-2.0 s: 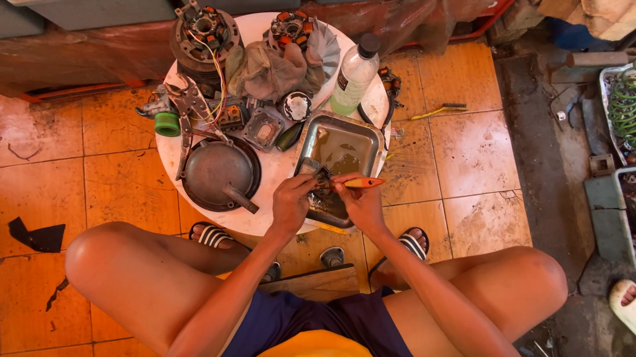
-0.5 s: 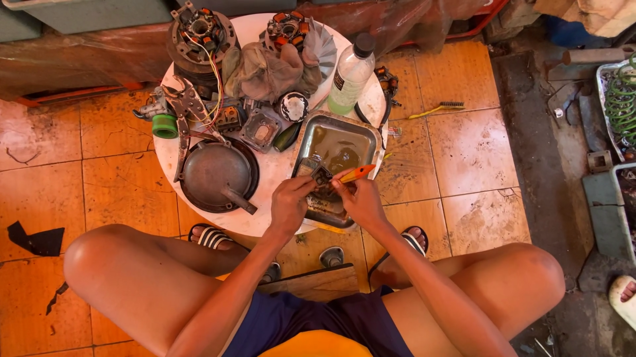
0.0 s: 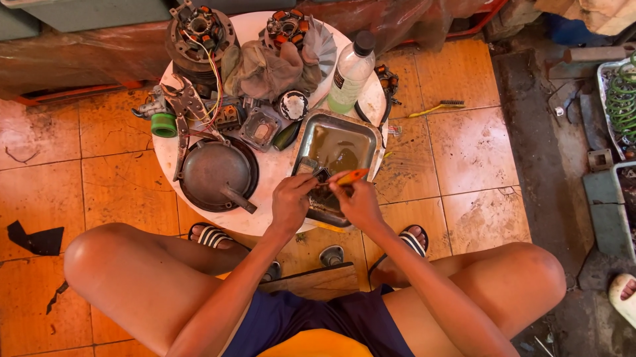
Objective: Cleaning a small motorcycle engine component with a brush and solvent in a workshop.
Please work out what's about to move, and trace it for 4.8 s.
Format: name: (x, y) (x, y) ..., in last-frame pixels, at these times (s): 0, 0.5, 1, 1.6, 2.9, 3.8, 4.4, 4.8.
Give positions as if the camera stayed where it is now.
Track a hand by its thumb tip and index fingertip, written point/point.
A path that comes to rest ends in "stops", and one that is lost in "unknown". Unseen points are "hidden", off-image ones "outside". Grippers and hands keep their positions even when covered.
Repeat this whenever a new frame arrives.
orange-handled paintbrush: (345, 178) (353, 172) (343, 181) (340, 188) (375, 195) (373, 187) (362, 192) (352, 194)
left hand: (304, 187)/(317, 182) (304, 187)/(318, 182) (305, 186)/(318, 183) (302, 187)/(317, 182) (327, 174)/(328, 175) (329, 189)/(327, 186) (326, 205)/(324, 201) (323, 200)/(329, 197)
right hand: (332, 185)/(330, 181) (339, 179)/(339, 178) (330, 189)/(331, 187) (333, 187)/(331, 185) (355, 188)/(361, 188) (370, 178)/(360, 170) (349, 185)/(351, 182) (347, 181)/(349, 174)

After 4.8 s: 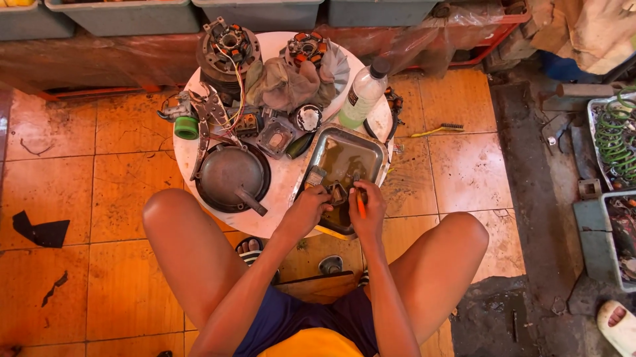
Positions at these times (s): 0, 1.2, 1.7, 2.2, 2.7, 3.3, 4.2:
orange-handled paintbrush: (359, 200) (358, 234) (354, 238) (365, 238) (362, 224) (354, 233) (352, 233)
left hand: (330, 205)/(335, 202) (332, 195)/(329, 203) (331, 194)/(327, 204) (330, 194)/(331, 202) (333, 191)/(329, 199) stops
right hand: (355, 188)/(357, 182) (353, 216)/(349, 220) (348, 220)/(345, 222) (358, 218)/(355, 216) (358, 210)/(357, 204) (350, 219)/(345, 210) (348, 219)/(343, 209)

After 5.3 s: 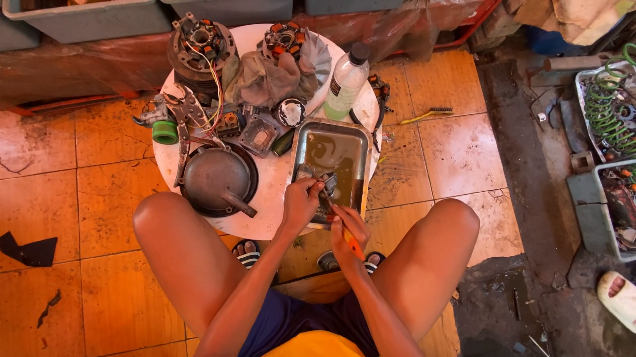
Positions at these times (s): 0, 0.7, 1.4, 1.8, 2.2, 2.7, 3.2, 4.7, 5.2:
orange-handled paintbrush: (344, 227) (364, 213) (359, 212) (370, 207) (365, 208) (356, 214) (358, 210) (357, 218) (354, 223)
right hand: (339, 215)/(332, 207) (359, 202)/(352, 194) (358, 201)/(353, 192) (364, 198)/(357, 189) (359, 198)/(355, 189) (351, 204)/(344, 197) (355, 201)/(351, 192) (353, 204)/(344, 198) (348, 204)/(340, 197)

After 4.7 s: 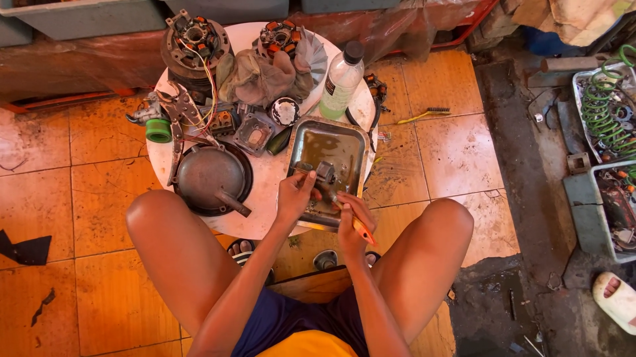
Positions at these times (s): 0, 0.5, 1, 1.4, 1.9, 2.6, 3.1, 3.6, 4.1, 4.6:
orange-handled paintbrush: (352, 218) (348, 223) (361, 208) (344, 206) (338, 206) (343, 205) (343, 195) (353, 192) (367, 196) (366, 189)
small dark metal engine component: (324, 173) (323, 171) (323, 177) (331, 163) (335, 166) (344, 176) (324, 167) (315, 176) (317, 177) (313, 181)
left hand: (314, 171)/(321, 185) (313, 172)/(317, 185) (313, 169)/(318, 181) (318, 166)/(322, 165) (337, 153)/(336, 144) (351, 176)/(346, 154) (331, 182)/(333, 149) (322, 189)/(318, 160) (314, 189)/(326, 162) (307, 193)/(327, 167)
right hand: (348, 204)/(338, 198) (342, 204)/(335, 197) (360, 194)/(352, 186) (337, 186)/(335, 174) (330, 189)/(328, 177) (335, 189)/(331, 185) (338, 185)/(339, 178) (344, 180)/(341, 176) (355, 183)/(344, 180) (363, 178)/(350, 174)

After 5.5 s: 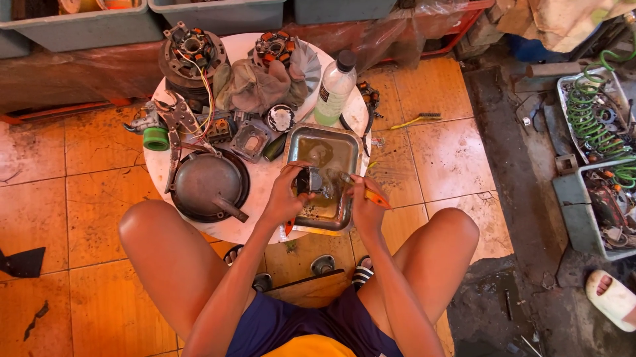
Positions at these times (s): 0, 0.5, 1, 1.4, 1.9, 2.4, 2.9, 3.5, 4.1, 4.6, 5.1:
orange-handled paintbrush: (364, 190) (357, 187) (363, 191) (350, 192) (351, 202) (352, 206) (356, 192) (346, 207) (360, 191) (359, 194) (364, 192)
left hand: (310, 193)/(312, 165) (310, 195)/(313, 167) (315, 195)/(314, 164) (316, 187)/(307, 164) (312, 176)/(306, 171) (308, 171)/(305, 169) (303, 169)/(304, 169) (309, 179)/(304, 174) (302, 173)/(301, 168) (303, 177)/(303, 165) (301, 179)/(303, 169)
right hand: (362, 180)/(350, 177) (356, 180)/(340, 178) (363, 181)/(344, 181) (344, 182)/(336, 185) (345, 189)/(332, 186) (347, 194)/(332, 192) (353, 182)/(346, 182) (344, 193)/(332, 190) (356, 180)/(346, 179) (353, 184)/(340, 183) (362, 183)/(347, 181)

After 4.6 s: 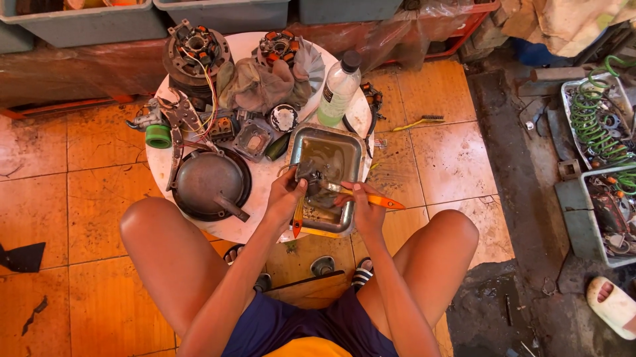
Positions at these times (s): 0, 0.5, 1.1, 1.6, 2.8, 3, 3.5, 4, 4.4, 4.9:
orange-handled paintbrush: (362, 195) (368, 193) (366, 194) (369, 190) (374, 190) (376, 189) (371, 191) (365, 187) (361, 193) (365, 193)
small dark metal engine component: (309, 176) (308, 177) (309, 178) (312, 179) (322, 189) (321, 191) (319, 191) (318, 181) (309, 187) (315, 191)
left hand: (306, 177)/(306, 165) (304, 179)/(306, 169) (303, 178)/(310, 173) (303, 176)/(310, 176) (319, 195)/(320, 175) (322, 204)/(323, 179) (319, 206)/(320, 179) (319, 195)/(312, 164) (317, 202)/(314, 172) (319, 207)/(322, 178)
right hand: (356, 185)/(343, 184) (365, 184)/(350, 182) (363, 185)/(346, 183) (366, 181)/(357, 179) (377, 180)/(358, 177) (379, 178)/(359, 179) (373, 178)/(352, 183) (368, 178)/(349, 176) (361, 184)/(344, 183) (367, 182)/(348, 181)

